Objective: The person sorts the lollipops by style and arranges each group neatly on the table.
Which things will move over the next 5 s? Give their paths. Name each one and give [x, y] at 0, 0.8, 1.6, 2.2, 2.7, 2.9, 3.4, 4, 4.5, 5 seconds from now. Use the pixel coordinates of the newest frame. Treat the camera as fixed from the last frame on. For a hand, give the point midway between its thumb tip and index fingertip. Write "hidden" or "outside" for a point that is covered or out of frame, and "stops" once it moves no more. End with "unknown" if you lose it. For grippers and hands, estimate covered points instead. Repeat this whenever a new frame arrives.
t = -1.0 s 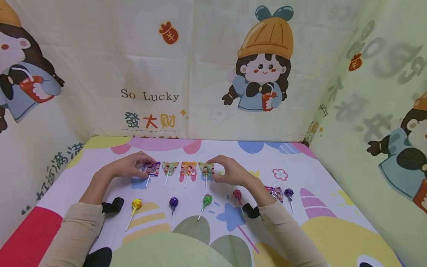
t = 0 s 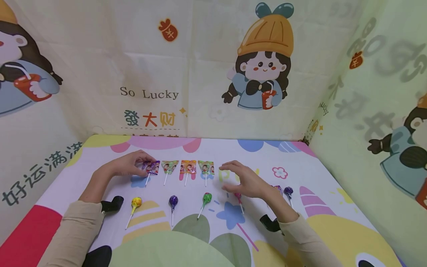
right hand: [221, 180] [235, 184] [250, 187] [262, 191] [268, 192] [270, 190] [275, 193] [273, 196] stops

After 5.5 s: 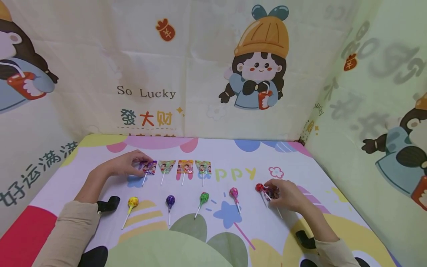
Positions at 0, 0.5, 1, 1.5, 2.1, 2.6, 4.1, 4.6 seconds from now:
flat lollipop in purple wrapper: [272, 193] [271, 193] [270, 193] [273, 189] [271, 180] [261, 171] [232, 163] [223, 165]
right hand: [269, 197] [269, 198] [269, 200] [272, 195] [270, 184] [259, 175] [229, 168] [220, 168]

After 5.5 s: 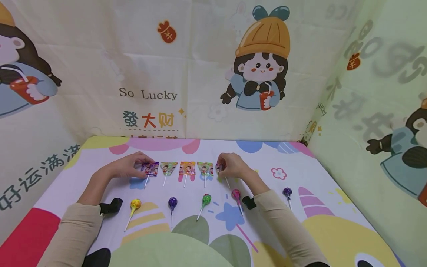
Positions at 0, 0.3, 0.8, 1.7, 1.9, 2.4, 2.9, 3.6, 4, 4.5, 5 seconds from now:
left hand: [149, 172] [149, 172] [149, 172] [149, 172] [148, 172] [147, 175] [145, 186] [141, 200] [137, 207] stops
right hand: [218, 171] [219, 172] [220, 172] [223, 175] [222, 178] [218, 186] [211, 192] [187, 203] [176, 204] [169, 204] [171, 208]

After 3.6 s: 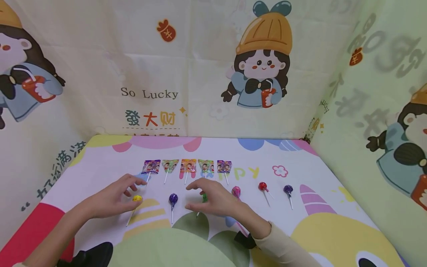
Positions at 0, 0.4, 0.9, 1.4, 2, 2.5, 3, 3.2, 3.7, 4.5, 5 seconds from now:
yellow round lollipop: [137, 200] [137, 200] [137, 202] [137, 202] [143, 191] stops
purple round lollipop: [173, 202] [173, 202] [173, 201] [174, 202] [174, 203] [174, 203] [168, 199] [163, 195] [155, 192] stops
left hand: [142, 197] [139, 203] [137, 204] [138, 205] [144, 193] stops
right hand: [186, 200] [176, 201] [170, 201] [171, 204] [172, 206] [171, 205] [166, 200] [159, 195] [151, 191] [149, 191] [158, 186]

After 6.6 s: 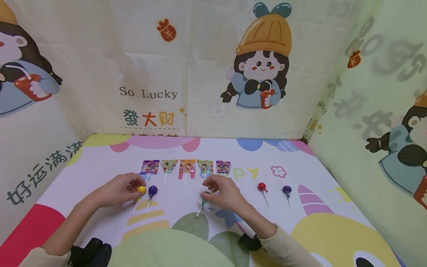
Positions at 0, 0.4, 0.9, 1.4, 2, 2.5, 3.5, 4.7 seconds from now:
green round lollipop: [206, 198] [206, 198] [205, 198] [205, 199] [195, 197] [183, 193] [166, 192] [164, 193]
right hand: [202, 193] [203, 197] [203, 199] [203, 200] [193, 196] [181, 193] [164, 192] [169, 193]

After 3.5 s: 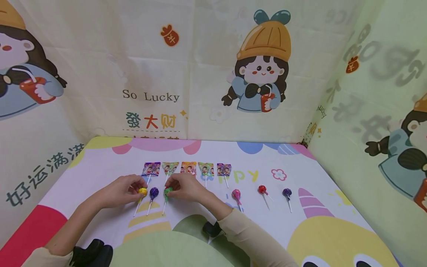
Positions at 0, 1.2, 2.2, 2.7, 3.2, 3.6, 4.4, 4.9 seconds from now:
right hand: [165, 193] [170, 195] [193, 203] [208, 200] [224, 195] [232, 194] stops

